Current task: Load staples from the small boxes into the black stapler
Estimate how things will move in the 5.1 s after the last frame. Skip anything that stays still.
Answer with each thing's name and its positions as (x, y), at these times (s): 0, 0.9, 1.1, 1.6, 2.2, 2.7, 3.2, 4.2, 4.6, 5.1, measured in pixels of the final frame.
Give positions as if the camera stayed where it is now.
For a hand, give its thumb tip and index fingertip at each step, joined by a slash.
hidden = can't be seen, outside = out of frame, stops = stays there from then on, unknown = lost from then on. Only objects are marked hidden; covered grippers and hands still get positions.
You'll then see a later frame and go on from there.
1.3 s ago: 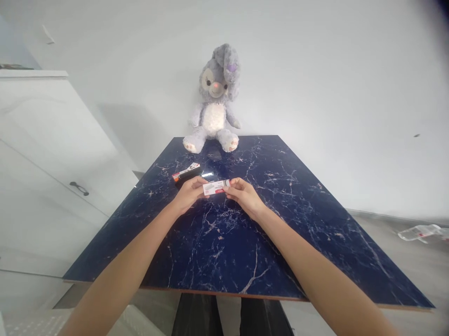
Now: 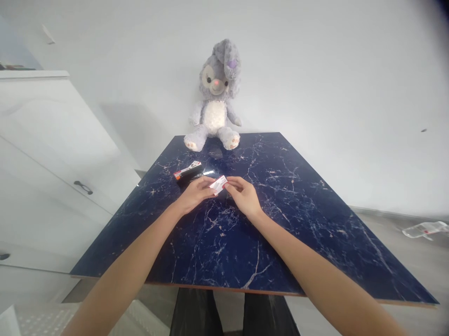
red and white staple box: (218, 185) (214, 188) (197, 172) (175, 179) (157, 185) (157, 185) (157, 185) (157, 185) (157, 185) (162, 179)
left hand: (216, 191)/(217, 182) (216, 195)/(218, 177) (195, 175)/(196, 162) (169, 176)/(171, 171) (189, 184)/(185, 169) (174, 176)/(177, 172) (184, 184)/(185, 170) (169, 175)/(174, 171) (185, 178)/(184, 167) (163, 179)/(162, 176)
right hand: (226, 185)/(224, 180) (214, 197)/(216, 189) (215, 195)/(217, 185) (216, 200)/(213, 194) (215, 203)/(211, 196) (215, 203)/(211, 198) (207, 179)/(211, 164) (201, 169)/(195, 159) (201, 171)/(194, 158) (207, 170)/(202, 166)

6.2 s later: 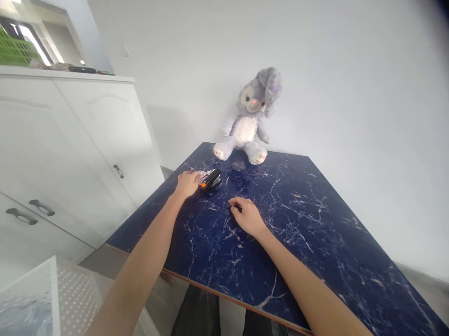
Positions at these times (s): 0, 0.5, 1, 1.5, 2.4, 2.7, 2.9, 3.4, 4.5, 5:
black stapler with orange button: (211, 181) (211, 181) (211, 181) (211, 181) (211, 181) (211, 181) (211, 181) (215, 181) (268, 200) (258, 197)
red and white staple box: (201, 175) (186, 180) (186, 180) (186, 180) (186, 180) (186, 180) (188, 181) hidden (246, 226) (240, 225)
red and white staple box: (203, 177) (203, 177) (203, 177) (203, 177) (203, 177) (203, 177) (203, 177) hidden (253, 219) (246, 213)
small white box with stapler picture: (210, 173) (210, 173) (210, 173) (210, 173) (210, 173) (210, 173) (210, 173) (210, 173) (255, 227) (265, 230)
flat white box with red-bordered label: hidden hidden hidden hidden hidden hidden hidden hidden (238, 232) (237, 248)
left hand: (198, 175)/(202, 171) (208, 181)/(211, 173) (196, 170)/(196, 167) (199, 179)/(203, 178) (212, 175)/(213, 171) (197, 174)/(193, 172) (195, 181)/(190, 181) (204, 178)/(205, 171) (245, 239)/(258, 226) (241, 192)/(245, 191)
right hand: (236, 207)/(229, 203) (235, 207)/(229, 202) (235, 207)/(229, 202) (235, 208)/(228, 203) (236, 207)/(228, 203) (235, 207)/(228, 203) (235, 205)/(228, 201) (220, 186)/(219, 170) (277, 209)/(285, 211) (266, 206)/(263, 200)

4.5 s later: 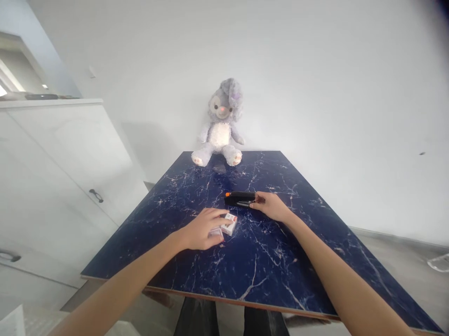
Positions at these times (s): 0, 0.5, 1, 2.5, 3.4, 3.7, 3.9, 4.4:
black stapler with orange button: (240, 199) (230, 197) (228, 199) (232, 193) stops
red and white staple box: (223, 227) (219, 227) (219, 227) (228, 203) (224, 199) stops
small white box with stapler picture: (231, 226) (240, 226) stops
flat white box with red-bordered label: (216, 234) (217, 249) stops
left hand: (223, 240)/(233, 224) (217, 196)/(222, 194) (216, 197)/(221, 194) (213, 191)/(220, 191) (219, 198)/(223, 193) stops
right hand: (251, 205)/(258, 205) (241, 204)/(239, 199) (247, 201)/(244, 198) (233, 211)/(230, 199) (239, 206)/(236, 197) (242, 203)/(237, 199) (242, 204)/(239, 203) (255, 188)/(251, 189)

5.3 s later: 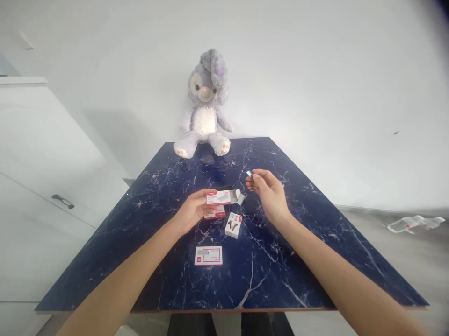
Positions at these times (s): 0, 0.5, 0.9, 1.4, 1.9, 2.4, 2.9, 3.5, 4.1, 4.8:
black stapler with orange button: (222, 189) (222, 189) (222, 189) (222, 189) (222, 189) (222, 189) (222, 189) (222, 189) (221, 196) (218, 198)
red and white staple box: (219, 197) (213, 190) (214, 192) (219, 196) (216, 194) (218, 194) (222, 196) (209, 227) stops
silver strip of staples: (241, 199) (250, 225) (247, 226) (239, 196) (233, 193) hidden hidden hidden hidden hidden
silver strip of staples: (250, 175) hidden hidden hidden hidden hidden hidden (256, 205) (255, 195) (242, 200)
left hand: (214, 199)/(217, 194) (207, 193)/(210, 187) (208, 194)/(211, 188) (214, 198)/(217, 193) (212, 196)/(214, 190) (212, 195)/(215, 188) (215, 199)/(220, 191) (207, 196)/(204, 204) (210, 201)/(211, 192) (210, 202)/(212, 192)
right hand: (256, 174)/(252, 173) (247, 188)/(247, 193) (255, 225)/(253, 223) (245, 198)/(244, 197) (244, 187)/(242, 190) (240, 188)/(239, 192) (242, 187)/(240, 189) (261, 194)/(256, 192) (254, 193)/(256, 192) (252, 183)/(253, 181)

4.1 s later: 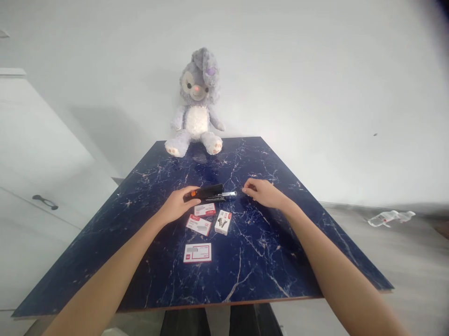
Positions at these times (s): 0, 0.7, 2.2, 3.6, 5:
silver strip of staples: (244, 192) (231, 197) (227, 197) hidden (230, 195)
right hand: (243, 190)/(245, 190) (242, 181)/(243, 179) (230, 195)/(229, 196) (230, 192)/(227, 193) (238, 191)/(236, 188)

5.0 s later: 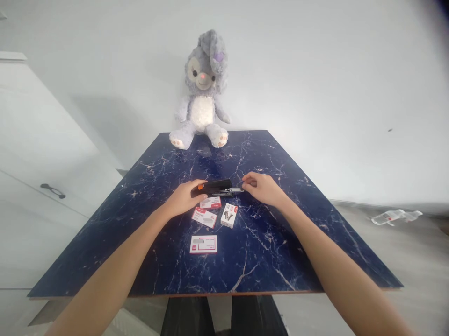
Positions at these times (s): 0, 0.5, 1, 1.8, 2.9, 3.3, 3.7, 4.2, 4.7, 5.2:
black stapler with orange button: (213, 188) (214, 185) (226, 188) (229, 185) (227, 192) stops
red and white staple box: (204, 217) (204, 217) (204, 217) (204, 217) (204, 217) (196, 216) (199, 208) (217, 202) stops
red and white staple box: (210, 203) (210, 203) (231, 215) (210, 220) (217, 211) stops
flat white box with red-bordered label: (203, 245) (203, 245) (203, 245) (203, 245) (203, 245) (203, 245) (203, 245) (203, 245) (203, 245) (189, 218)
left hand: (206, 195)/(209, 183) (210, 195)/(210, 184) (222, 223)/(220, 209) (200, 228)/(210, 220) (198, 225)/(208, 187) (194, 226)/(208, 202) (196, 223)/(209, 194) (222, 218)/(225, 191) (217, 215)/(219, 197) (192, 225)/(192, 214)
right hand: (245, 186)/(243, 183) (232, 195)/(228, 173) (236, 185)/(237, 184) (222, 198)/(232, 169) (228, 201)/(230, 175) stops

